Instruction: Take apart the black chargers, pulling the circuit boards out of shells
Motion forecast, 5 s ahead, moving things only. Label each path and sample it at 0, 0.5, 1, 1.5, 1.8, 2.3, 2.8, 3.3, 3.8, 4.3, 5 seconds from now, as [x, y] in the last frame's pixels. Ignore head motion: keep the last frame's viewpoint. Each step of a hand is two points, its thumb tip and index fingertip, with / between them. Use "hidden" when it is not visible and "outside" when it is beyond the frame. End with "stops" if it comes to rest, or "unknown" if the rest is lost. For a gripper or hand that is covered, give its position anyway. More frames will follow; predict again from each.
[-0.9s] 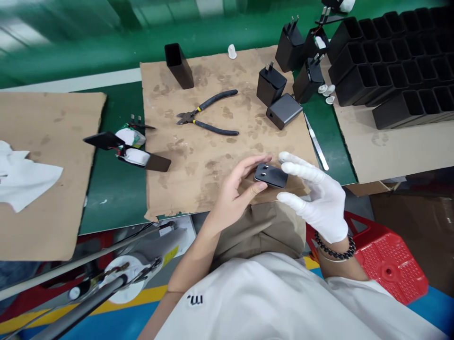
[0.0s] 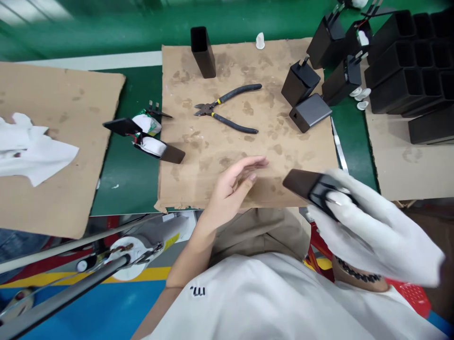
black charger with plug pins: [295, 180] [292, 176] [286, 177] [296, 173] [285, 173] [293, 160] [320, 35] [292, 6] hidden hidden outside
black charger shell: [203, 52] [203, 52] [203, 52] [203, 52] [203, 52] [203, 52] [203, 52] [203, 52] [203, 52] [218, 85] [238, 169]
circuit board with black plug cap: [356, 3] [356, 3] [356, 3] [356, 3] [356, 3] [356, 3] [356, 3] [356, 3] hidden hidden [306, 157]
left hand: [258, 175]/[267, 159] [283, 180]/[294, 161] [279, 180]/[292, 161] [256, 175]/[255, 151] [254, 174]/[253, 152] [249, 176]/[251, 157] [240, 182]/[245, 194] [249, 182]/[267, 181] unknown

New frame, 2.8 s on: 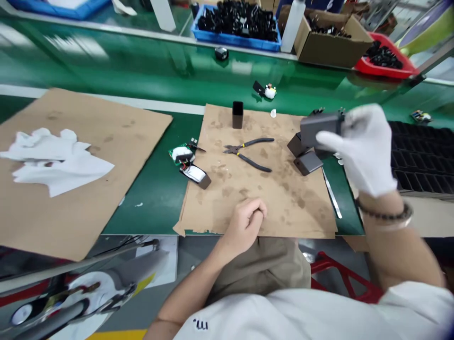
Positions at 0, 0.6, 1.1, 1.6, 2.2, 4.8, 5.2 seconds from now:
black charger with plug pins: [321, 130] [292, 98] hidden hidden [103, 91] stops
black charger shell: [238, 114] [238, 114] [238, 114] [250, 137] [257, 197] [283, 235] [285, 236]
circuit board with black plug cap: [266, 91] [266, 91] [239, 63] [239, 105] [307, 195] [319, 242] [317, 242]
left hand: [258, 210]/[263, 221] [271, 210]/[284, 211] unknown
right hand: [313, 133]/[334, 121] [270, 65]/[275, 78] [235, 82]/[238, 78] [242, 125]/[239, 114] [312, 213]/[299, 195] [318, 270]/[330, 247] unknown

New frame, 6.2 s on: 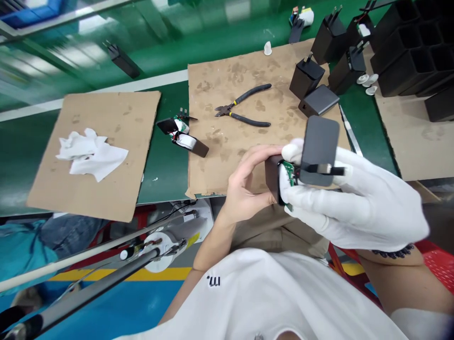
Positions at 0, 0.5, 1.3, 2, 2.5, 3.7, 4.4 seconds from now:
black charger shell: [275, 179] [281, 180] [280, 155] [275, 152] [265, 162] [272, 153] [270, 153]
circuit board with black plug cap: [295, 181] [287, 177] [285, 148] hidden hidden hidden hidden
circuit board with black plug cap: [300, 21] [300, 21] [300, 21] [300, 21] [300, 21] [300, 21] [164, 52]
left hand: [289, 210]/[281, 151] [284, 203]/[279, 159] [285, 165]/[280, 145] [244, 163]/[239, 154] [260, 159]/[269, 145] [201, 155]/[199, 144] [175, 59]/[161, 43]

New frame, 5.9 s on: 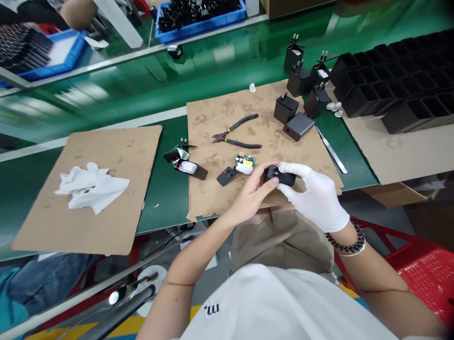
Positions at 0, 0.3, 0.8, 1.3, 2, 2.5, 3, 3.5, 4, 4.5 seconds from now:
black charger shell: [280, 176] [282, 178] [279, 177] [283, 166] [285, 164] [291, 161] [293, 152] [282, 147] [264, 164] [281, 176]
left hand: [280, 178]/[281, 166] [281, 181]/[283, 168] [272, 169]/[285, 167] [267, 170]/[269, 160] [279, 166]/[281, 160] [260, 181]/[266, 174] [262, 186]/[269, 185] [262, 186]/[270, 186] [265, 188]/[247, 165] [275, 185]/[277, 170]
right hand: [280, 181]/[277, 167] [282, 184]/[275, 174] [281, 181]/[273, 175] [288, 172]/[284, 169] [289, 171]/[286, 172] [292, 158]/[297, 156] [301, 141]/[282, 149] [290, 137]/[270, 148] [269, 165]/[282, 150] [277, 179]/[273, 169]

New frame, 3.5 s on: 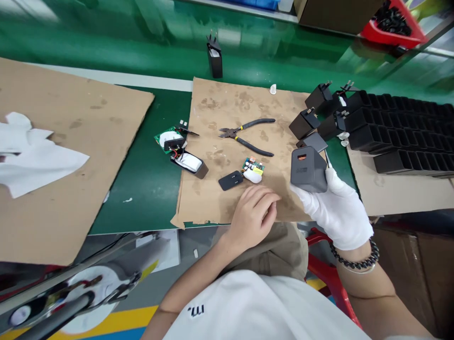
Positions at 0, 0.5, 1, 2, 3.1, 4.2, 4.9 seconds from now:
black charger shell: [309, 169] [284, 180] [295, 195] [294, 195] [317, 194] [292, 195] [315, 176]
left hand: [272, 201]/[281, 203] [279, 206]/[271, 180] [281, 201]/[290, 187] [290, 200]/[296, 192] [264, 201]/[266, 186] [289, 201]/[296, 191] [293, 203]/[294, 189]
right hand: [323, 162]/[293, 164] [293, 185]/[306, 171] [291, 198]/[291, 188] [292, 205]/[293, 198] [300, 207]/[312, 203] [292, 207]/[291, 192] [321, 172]/[304, 175]

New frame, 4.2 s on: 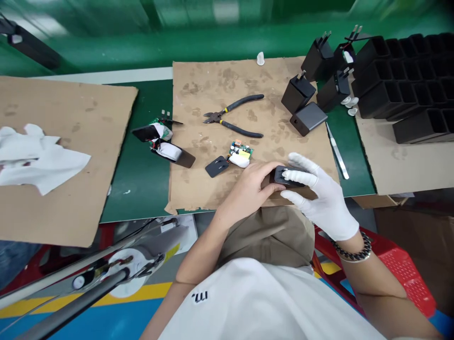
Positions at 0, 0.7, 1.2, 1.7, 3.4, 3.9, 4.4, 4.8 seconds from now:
black charger shell: [286, 177] [304, 152] [292, 57] [257, 20] [192, 30] stops
row of empty black charger shells: [426, 127] [426, 127] [426, 127] hidden hidden [445, 127] [221, 75] [212, 71]
left hand: [281, 183]/[288, 171] [284, 184]/[285, 170] [286, 190]/[289, 179] [285, 192]/[289, 181] unknown
right hand: [284, 190]/[280, 173] [311, 147]/[292, 153] [290, 61]/[298, 42] outside unknown

